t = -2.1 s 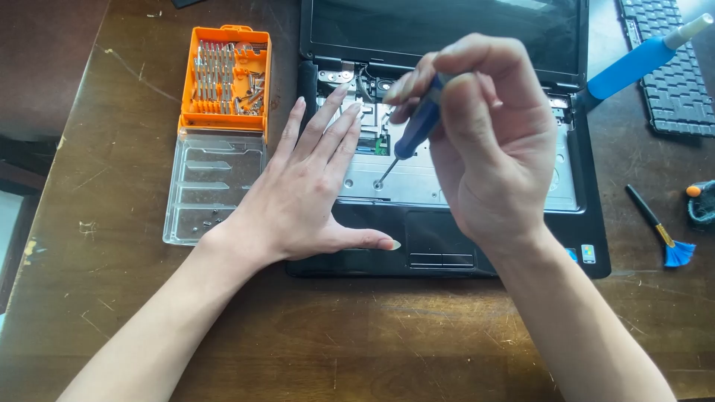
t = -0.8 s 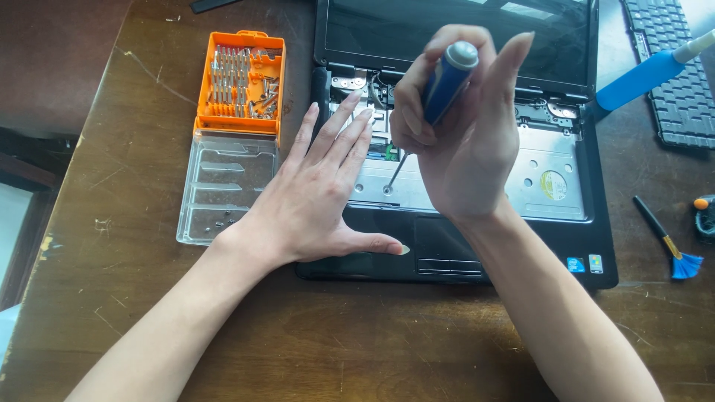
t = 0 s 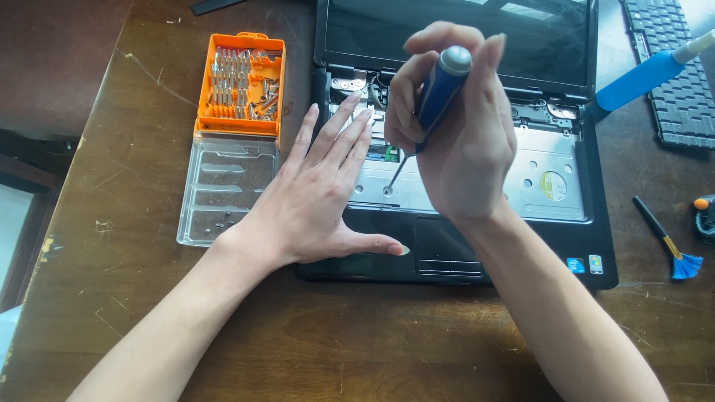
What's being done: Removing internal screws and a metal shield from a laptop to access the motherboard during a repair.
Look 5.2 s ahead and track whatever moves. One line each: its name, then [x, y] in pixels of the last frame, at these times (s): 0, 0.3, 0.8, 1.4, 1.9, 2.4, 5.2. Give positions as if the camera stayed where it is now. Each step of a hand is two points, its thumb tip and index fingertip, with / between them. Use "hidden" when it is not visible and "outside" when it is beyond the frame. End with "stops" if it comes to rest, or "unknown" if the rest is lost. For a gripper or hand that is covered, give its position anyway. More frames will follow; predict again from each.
blue-handled screwdriver: [432, 107] [431, 112] [435, 111] [433, 109] [440, 109] [442, 111] [492, 114]
small metal screw: [388, 191] [387, 191] [387, 190] [388, 191] [388, 191] [390, 190] [405, 193]
left hand: [405, 254]/[373, 120] [405, 254]/[379, 126] [401, 248]/[406, 164] stops
right hand: [491, 52]/[411, 51] [492, 48]/[416, 86] [496, 53]/[437, 61] [494, 46]/[418, 70] [524, 45]/[419, 66] [488, 53]/[445, 65] [538, 68]/[473, 81]

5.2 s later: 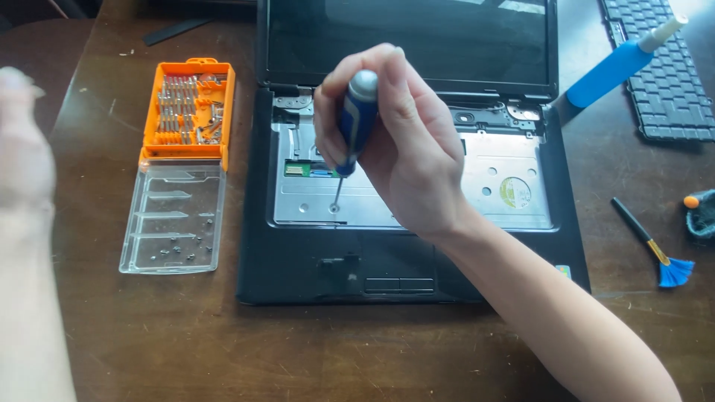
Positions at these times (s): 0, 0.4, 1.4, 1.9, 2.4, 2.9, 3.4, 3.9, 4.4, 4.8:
blue-handled screwdriver: [354, 130] [350, 130] [346, 131] [342, 134] [345, 136] [347, 139] [351, 134] [348, 133] [347, 134] [347, 145]
small metal screw: [334, 208] [317, 206] stops
right hand: [385, 79]/[332, 97] [392, 71]/[325, 97] [374, 80]/[339, 96] [374, 82]/[327, 109] [389, 70]/[322, 110] [385, 71]/[326, 101] [377, 73]/[346, 94] [384, 71]/[332, 109] [392, 70]/[323, 106] [400, 72]/[325, 129]

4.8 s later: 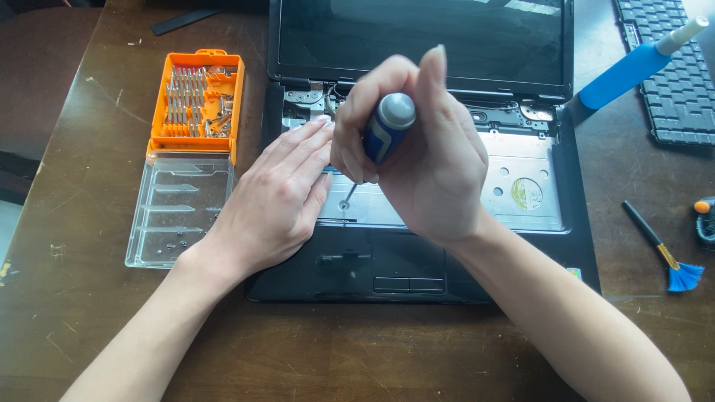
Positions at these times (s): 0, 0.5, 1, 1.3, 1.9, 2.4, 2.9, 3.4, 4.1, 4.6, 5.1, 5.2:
blue-handled screwdriver: [380, 142] [380, 135] [316, 138] [321, 105] [348, 105] [358, 100] [381, 90] [371, 98] [360, 105] [355, 106] [360, 102] [361, 102]
small metal screw: [344, 204] [343, 206] [329, 202] [317, 197] [329, 196] stops
left hand: [331, 179]/[343, 135] [331, 179]/[340, 136] [328, 177]/[331, 151] [327, 179]/[339, 147] stops
right hand: [442, 67]/[357, 124] [431, 69]/[360, 96] [299, 77]/[299, 97] [338, 29]/[294, 77] [379, 44]/[332, 69] [395, 28]/[338, 64] [420, 13]/[371, 50] [415, 23]/[358, 65] [399, 33]/[357, 54] [385, 43]/[344, 69] [406, 27]/[334, 61] [412, 29]/[339, 44]

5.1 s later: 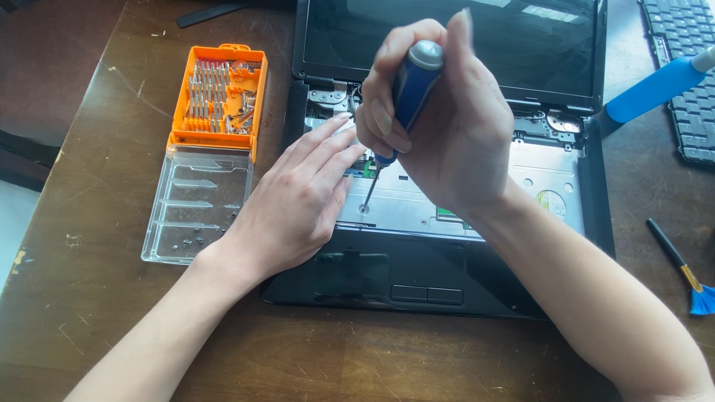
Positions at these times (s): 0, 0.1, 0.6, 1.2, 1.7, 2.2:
blue-handled screwdriver: [406, 107] [406, 108] [406, 104] [422, 99] [439, 86] [463, 65]
small metal screw: [364, 208] [363, 208] [363, 208] [362, 208] [361, 203] [220, 205]
left hand: [348, 181]/[366, 148] [348, 182]/[365, 147] [349, 181]/[365, 147] [349, 180]/[364, 148] [376, 210]/[362, 195] [214, 211]/[231, 193]
right hand: [465, 31]/[381, 63] [471, 33]/[387, 46] [460, 36]/[401, 60] [472, 17]/[419, 61] [492, 1]/[451, 42] outside

